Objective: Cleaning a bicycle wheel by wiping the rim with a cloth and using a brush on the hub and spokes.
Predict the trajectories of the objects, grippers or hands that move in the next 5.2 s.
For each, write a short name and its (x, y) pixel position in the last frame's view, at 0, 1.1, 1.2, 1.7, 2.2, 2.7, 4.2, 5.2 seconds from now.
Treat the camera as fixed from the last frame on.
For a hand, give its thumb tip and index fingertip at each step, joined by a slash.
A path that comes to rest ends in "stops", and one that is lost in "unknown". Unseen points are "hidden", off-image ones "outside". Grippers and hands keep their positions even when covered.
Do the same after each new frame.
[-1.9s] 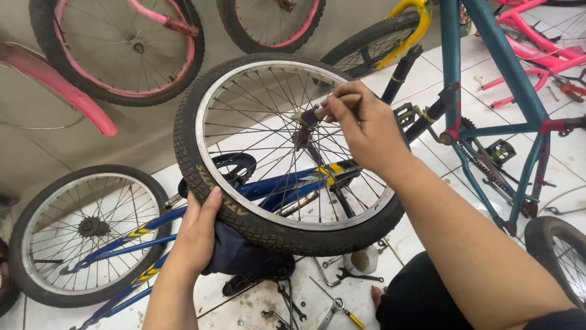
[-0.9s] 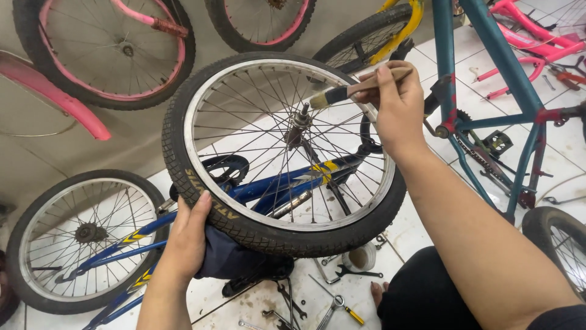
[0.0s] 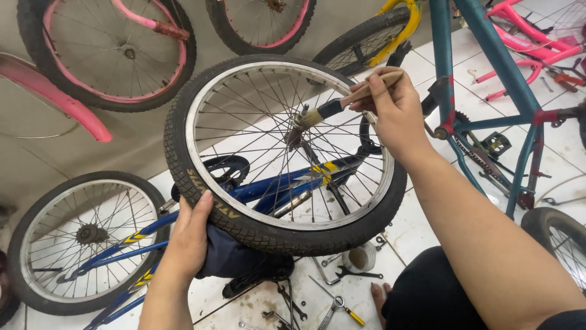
wooden-handled paintbrush: (348, 100) (339, 125) (338, 136) (332, 165) (343, 150) (346, 125) (340, 145) (333, 108)
right hand: (373, 76)/(370, 77) (352, 107)/(345, 110) (343, 124)/(334, 121) (337, 140)/(335, 147) (350, 116)/(344, 119) (359, 93)/(355, 96) (341, 113)/(340, 122) (360, 81)/(353, 83)

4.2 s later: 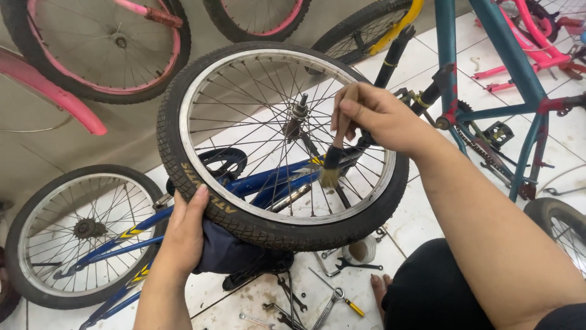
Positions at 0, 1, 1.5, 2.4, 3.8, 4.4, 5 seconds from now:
wooden-handled paintbrush: (340, 137) (333, 98) (329, 98) (308, 121) (363, 79) (370, 82) (389, 82)
right hand: (341, 103)/(339, 112) (361, 68)/(353, 70) (356, 71)/(350, 71) (318, 97)/(314, 97) (380, 55)/(379, 58) (397, 57)/(390, 60) (416, 57)/(412, 60)

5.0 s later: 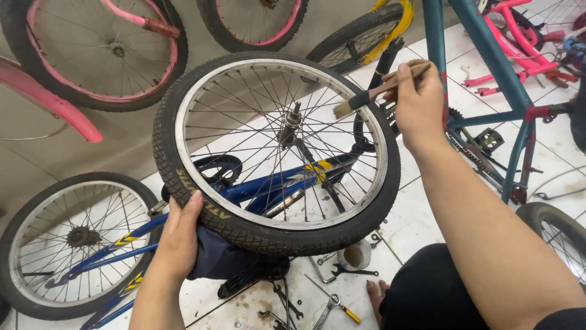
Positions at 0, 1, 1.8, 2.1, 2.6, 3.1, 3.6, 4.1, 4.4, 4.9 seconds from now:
wooden-handled paintbrush: (380, 90) (389, 96) (357, 101) (362, 97) (367, 100) (383, 111) (349, 102) (342, 109) stops
right hand: (405, 67)/(402, 70) (395, 77)/(396, 79) (361, 89)/(358, 92) (376, 74)/(373, 76) (375, 78)/(371, 79) (382, 88)/(383, 95) (361, 80)/(358, 85) (353, 89)/(349, 90) stops

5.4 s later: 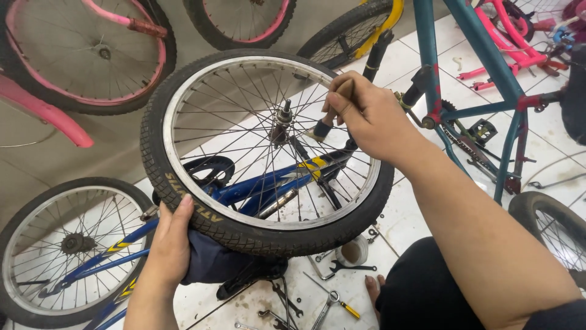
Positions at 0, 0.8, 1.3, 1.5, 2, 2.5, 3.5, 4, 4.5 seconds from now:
wooden-handled paintbrush: (333, 111) (347, 120) (359, 130) (364, 156) (370, 140) (376, 131) (386, 118) (337, 101) (338, 90)
right hand: (332, 96)/(328, 101) (354, 100)/(348, 103) (366, 110)/(359, 114) (356, 134)/(370, 148) (370, 107)/(372, 122) (373, 100)/(374, 113) (394, 82)/(394, 98) (364, 73)/(356, 78) (368, 67)/(362, 71)

